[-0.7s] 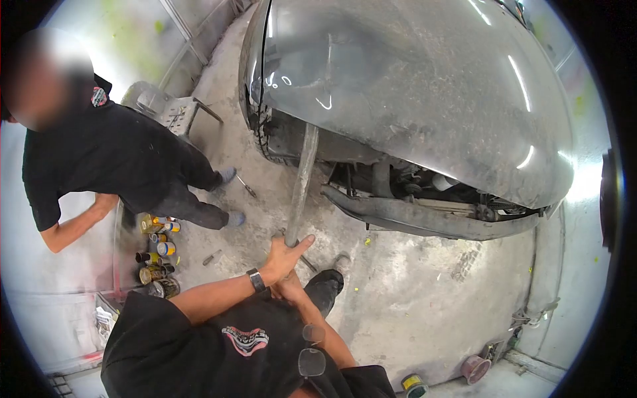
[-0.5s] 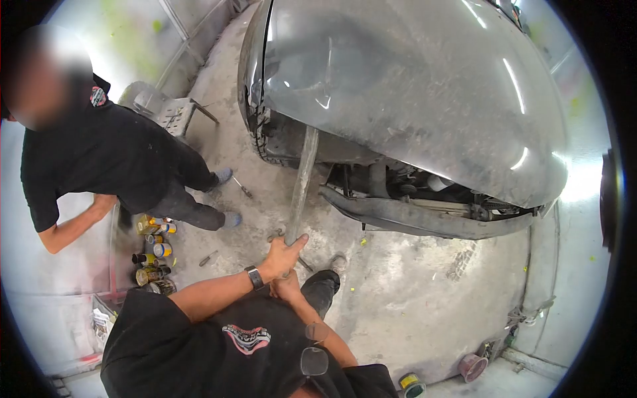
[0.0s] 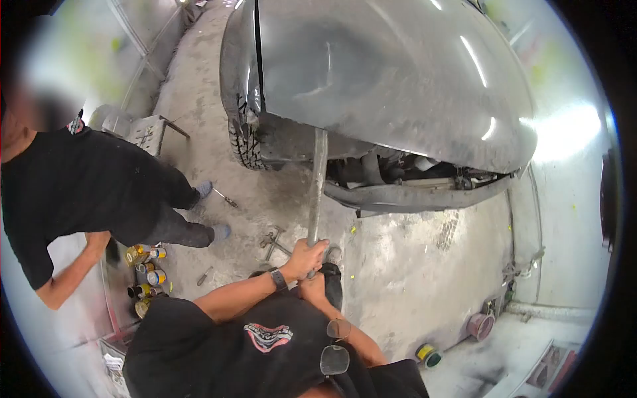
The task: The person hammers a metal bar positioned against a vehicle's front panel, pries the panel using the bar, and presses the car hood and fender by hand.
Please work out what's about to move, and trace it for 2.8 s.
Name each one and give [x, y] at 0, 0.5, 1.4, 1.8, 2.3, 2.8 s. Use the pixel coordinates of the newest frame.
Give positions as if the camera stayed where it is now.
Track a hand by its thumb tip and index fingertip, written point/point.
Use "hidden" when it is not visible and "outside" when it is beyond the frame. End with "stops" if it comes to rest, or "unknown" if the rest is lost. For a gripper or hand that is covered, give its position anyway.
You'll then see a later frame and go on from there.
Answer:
long flat metal pry bar: [317, 191] [309, 191] [326, 203] [324, 201] [320, 199] [315, 194]
left hand: [328, 241]/[319, 250] [309, 241]/[304, 241] [256, 109]/[295, 110] stops
right hand: [296, 271]/[300, 279] [283, 267]/[283, 273] [322, 274]/[327, 284] [319, 269]/[327, 281] [313, 263]/[317, 274] [307, 252]/[311, 261]

